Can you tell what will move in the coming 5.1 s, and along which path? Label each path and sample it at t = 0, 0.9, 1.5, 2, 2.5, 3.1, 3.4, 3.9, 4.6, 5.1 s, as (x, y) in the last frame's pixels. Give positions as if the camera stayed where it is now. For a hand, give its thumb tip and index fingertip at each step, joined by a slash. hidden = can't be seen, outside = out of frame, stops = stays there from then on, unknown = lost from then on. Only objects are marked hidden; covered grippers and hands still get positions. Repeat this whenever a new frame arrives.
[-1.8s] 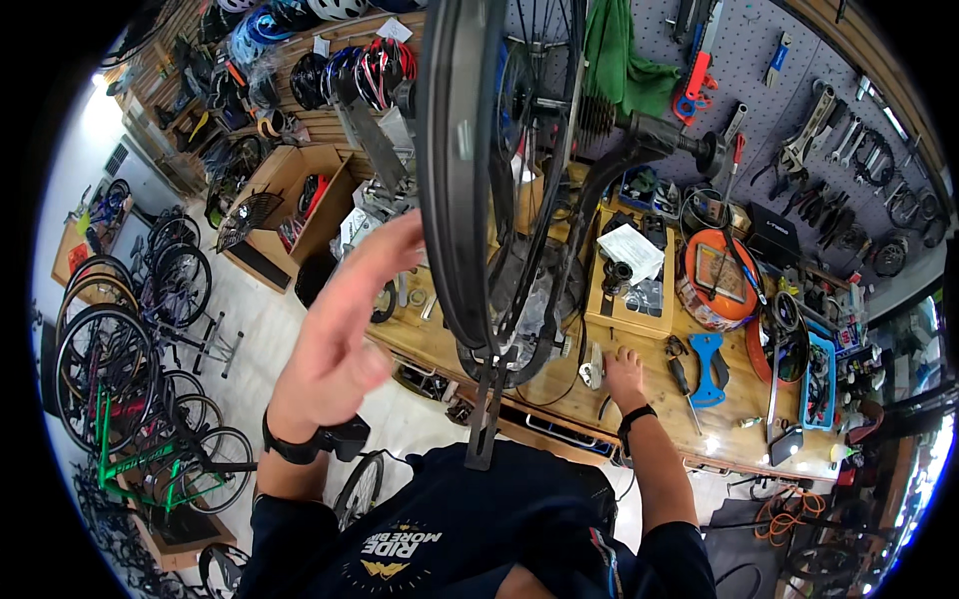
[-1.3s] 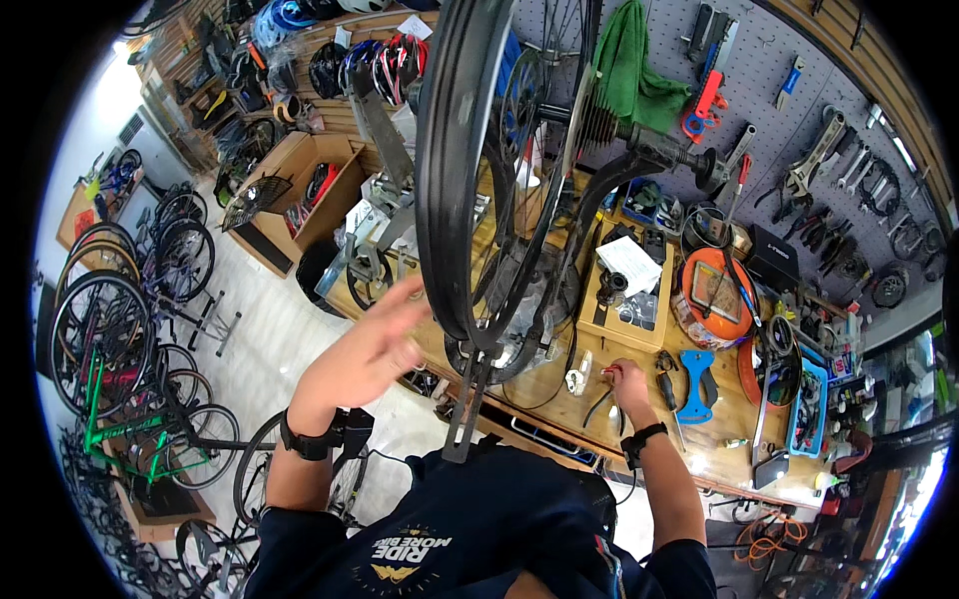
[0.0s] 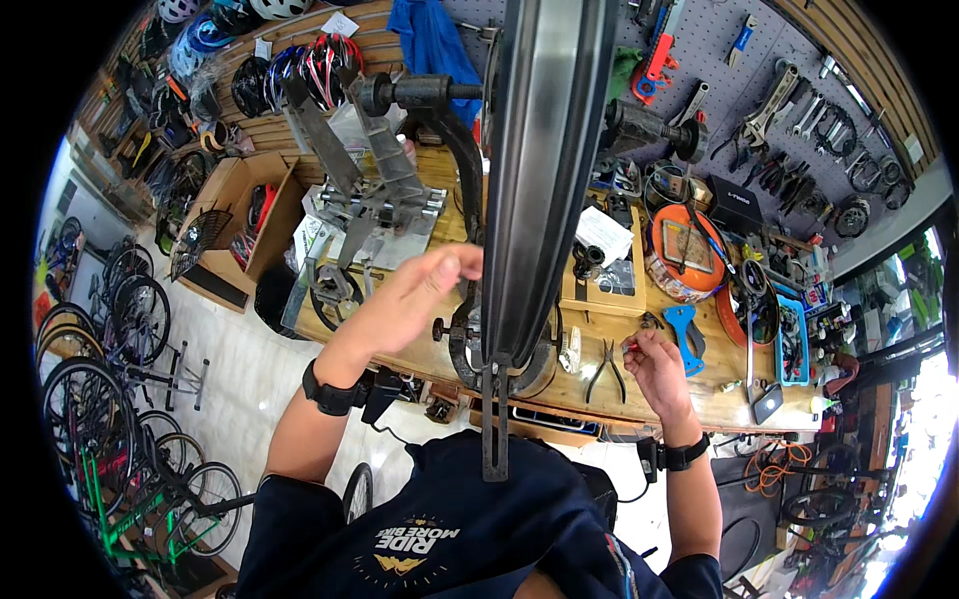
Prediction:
black spoked bicycle wheel: (539, 157) (538, 162) (538, 158) (525, 156) (471, 129) (464, 148) (465, 147) (471, 148) (487, 147) (472, 144)
small red spoke wrench: (632, 347) (626, 343) (627, 349) (624, 346) (628, 329) (574, 291) (581, 309) (568, 309) (568, 308) (580, 288)
left hand: (468, 287)/(487, 265) (467, 286)/(491, 227) (495, 302)/(515, 267) (522, 330)/(528, 274) (511, 329)/(516, 284) (515, 318)/(506, 301) (482, 256)/(496, 252) (501, 277)/(521, 262) (488, 291)/(521, 250) (485, 287)/(513, 283)
right hand: (643, 339)/(638, 338) (635, 327)/(632, 327) (635, 332)/(631, 335) (633, 330)/(628, 331) (623, 321)/(618, 323) (565, 285)/(559, 283) (584, 279)/(577, 286) (572, 281)/(561, 289) (574, 281)/(557, 284) (568, 288)/(556, 280)

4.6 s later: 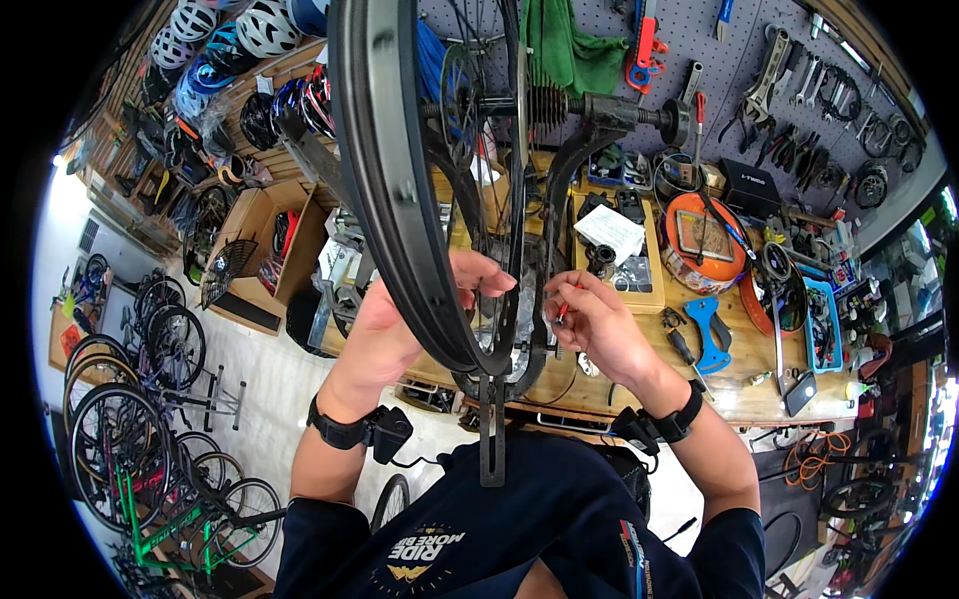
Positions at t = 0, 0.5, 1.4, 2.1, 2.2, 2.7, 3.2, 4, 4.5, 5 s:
black spoked bicycle wheel: (435, 168) (434, 164) (438, 162) (434, 159) (433, 157) stops
small red spoke wrench: (562, 311) (572, 290) (514, 307) (502, 299) (500, 300) (508, 303) (498, 305) (533, 287) (502, 303) (495, 304)
left hand: (443, 305)/(489, 260) (457, 299)/(495, 292) (489, 260)/(493, 246) (493, 252)/(500, 253) (491, 246)/(501, 250) (494, 230)/(496, 249) (496, 229)/(497, 251) (489, 225)/(496, 253) stops
right hand: (567, 284)/(551, 289) (560, 292)/(549, 285) (503, 313)/(502, 300) (487, 312)/(490, 301) (487, 314)/(485, 301) (488, 318)/(496, 300) (486, 321)/(499, 308) (519, 290)/(516, 279) (487, 317)/(492, 295) (483, 321)/(492, 304)

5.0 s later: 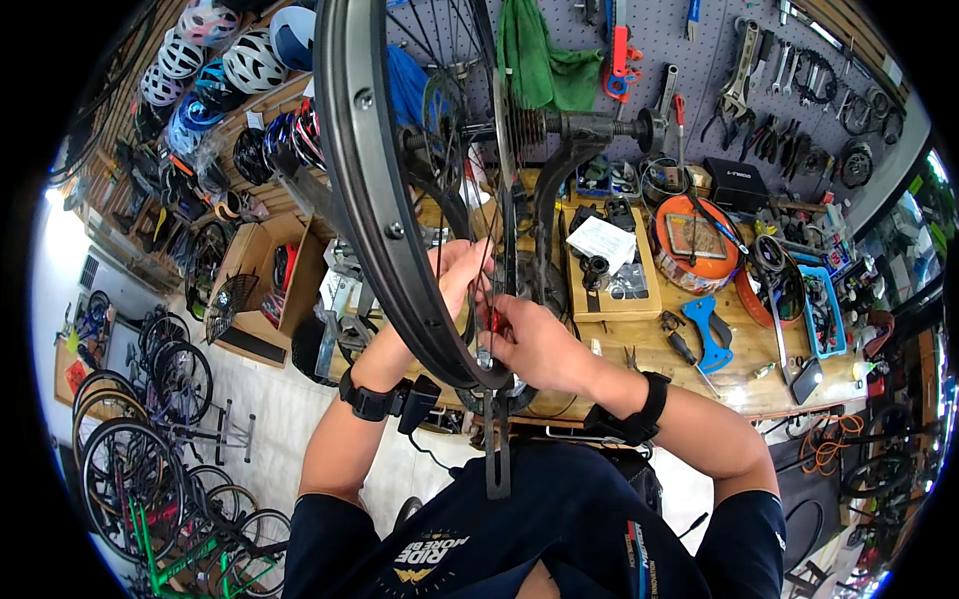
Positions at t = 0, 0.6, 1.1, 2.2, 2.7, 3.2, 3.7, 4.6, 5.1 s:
small red spoke wrench: (493, 322) (497, 318) (488, 324) (490, 324) (488, 323) (497, 310) (508, 304) (512, 320) (511, 328)
left hand: (483, 242)/(492, 272) (488, 244)/(493, 273) (488, 248)/(491, 273) (478, 238)/(489, 271) (482, 242)/(489, 273) (490, 253)/(487, 274) (497, 259)/(484, 277) (493, 261)/(499, 275) (486, 256)/(494, 276)
right hand: (483, 339)/(491, 322) (476, 338)/(494, 327) (475, 331)/(493, 308) (501, 322)/(475, 330) (486, 331)/(484, 330) (480, 330)/(501, 316) (511, 304)/(516, 315) (508, 307)/(518, 327) (508, 315)/(512, 327)

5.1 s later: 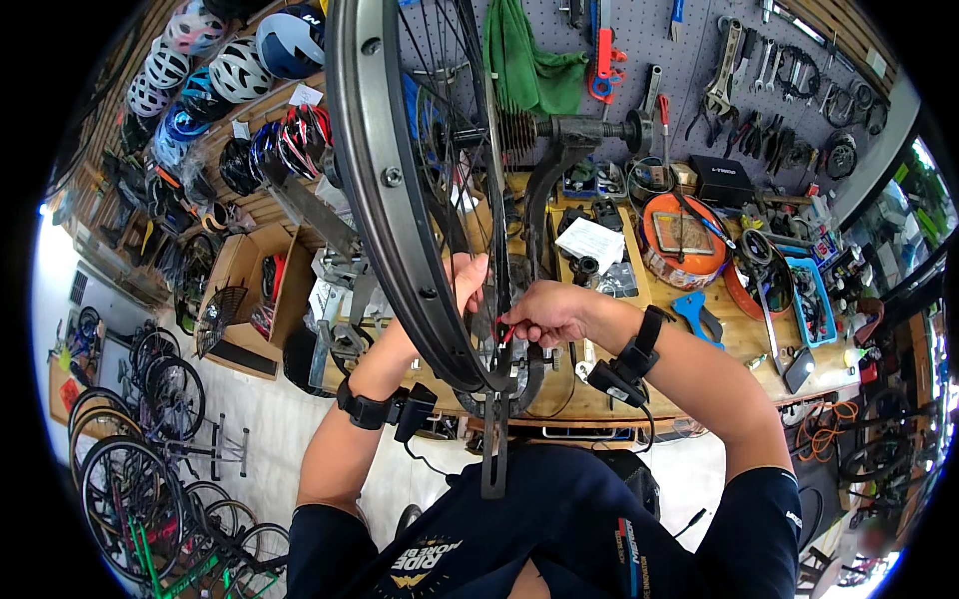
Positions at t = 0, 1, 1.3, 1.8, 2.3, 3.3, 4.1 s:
black spoked bicycle wheel: (423, 183) (414, 176) (415, 187) (403, 187) (394, 195) (401, 197) (413, 187)
small red spoke wrench: (506, 329) (510, 341) (496, 347) (584, 349) (531, 324) (495, 319) (484, 333)
left hand: (479, 259)/(487, 279) (457, 205)/(461, 257) (466, 214)/(473, 265) (469, 233)/(476, 272) (496, 281)/(496, 267) (495, 278)/(491, 253) (486, 280)/(491, 264)
right hand: (503, 317)/(507, 329) (493, 350)/(499, 358) (497, 349)/(507, 363) (555, 343)/(569, 352) (516, 343)/(519, 338) (483, 332)/(481, 327) (490, 329)/(472, 335)

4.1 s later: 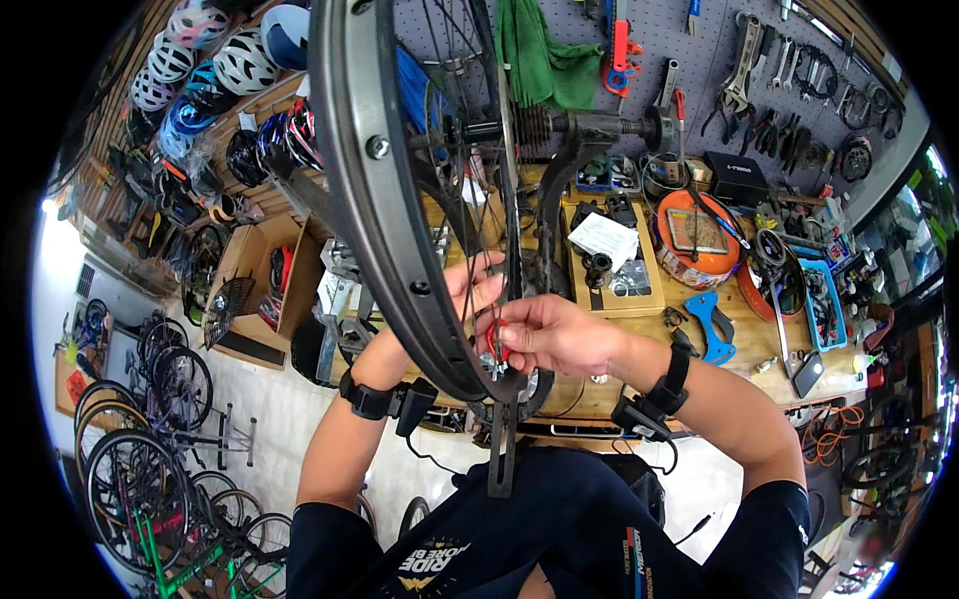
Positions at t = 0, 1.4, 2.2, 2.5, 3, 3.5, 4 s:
small red spoke wrench: (494, 337) (496, 335) (503, 316) (498, 328) (498, 340) (509, 344) (512, 330)
left hand: (498, 281)/(503, 263) (425, 261)/(469, 219) (494, 333)/(499, 261) (460, 332)/(462, 274) (506, 470)/(490, 484) (411, 316)/(437, 287) (502, 332)/(485, 266)
right hand: (501, 333)/(482, 338) (500, 324)/(488, 348) (476, 329)/(488, 321) (489, 337)/(481, 347) (496, 331)/(496, 352) (504, 326)/(508, 337) (502, 314)/(501, 316)

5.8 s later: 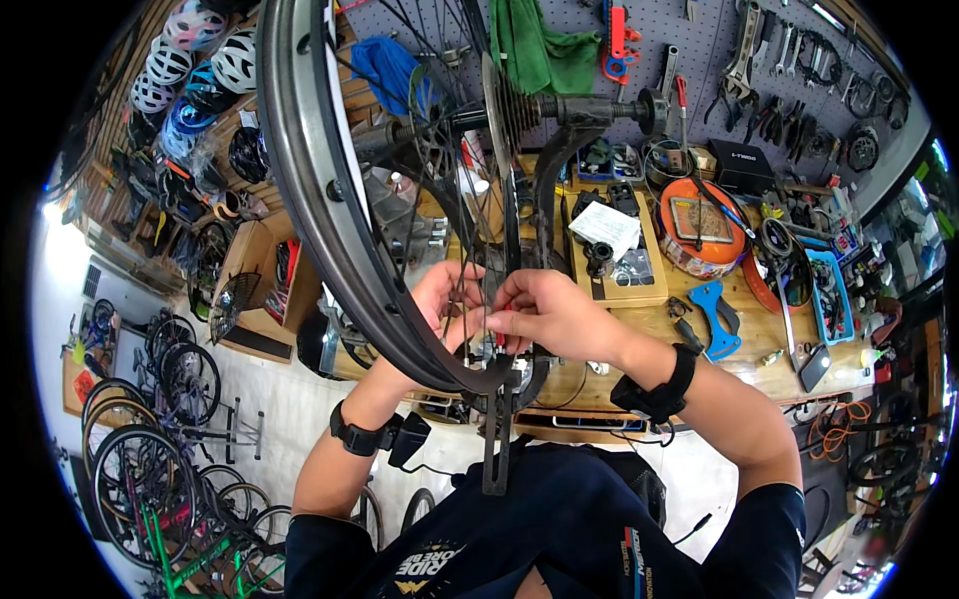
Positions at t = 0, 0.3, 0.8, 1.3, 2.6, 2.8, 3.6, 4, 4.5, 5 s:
black spoked bicycle wheel: (400, 177) (404, 179) (413, 177) (416, 171) (411, 171) (417, 180) (407, 198) (407, 206) (405, 205) (414, 192)
small red spoke wrench: (501, 335) (498, 333) (495, 331) (486, 330) (482, 322) (482, 331) (487, 320) hidden hidden hidden
left hand: (485, 314)/(479, 274) (485, 307)/(482, 278) (481, 287)/(482, 275) (481, 269)/(479, 275) (478, 268)/(479, 272) (473, 266)/(474, 266) (457, 378)/(478, 260) (457, 371)/(476, 342) (467, 378)/(474, 346) (494, 404)/(499, 368)
right hand: (489, 320)/(500, 320) (488, 316)/(503, 313) (480, 317)/(481, 321) (473, 321)/(475, 322) (474, 337)/(478, 338) (465, 331)/(482, 342) (476, 328)/(483, 305) (488, 330)/(465, 329) (474, 329)/(480, 329) (470, 335)/(479, 314)

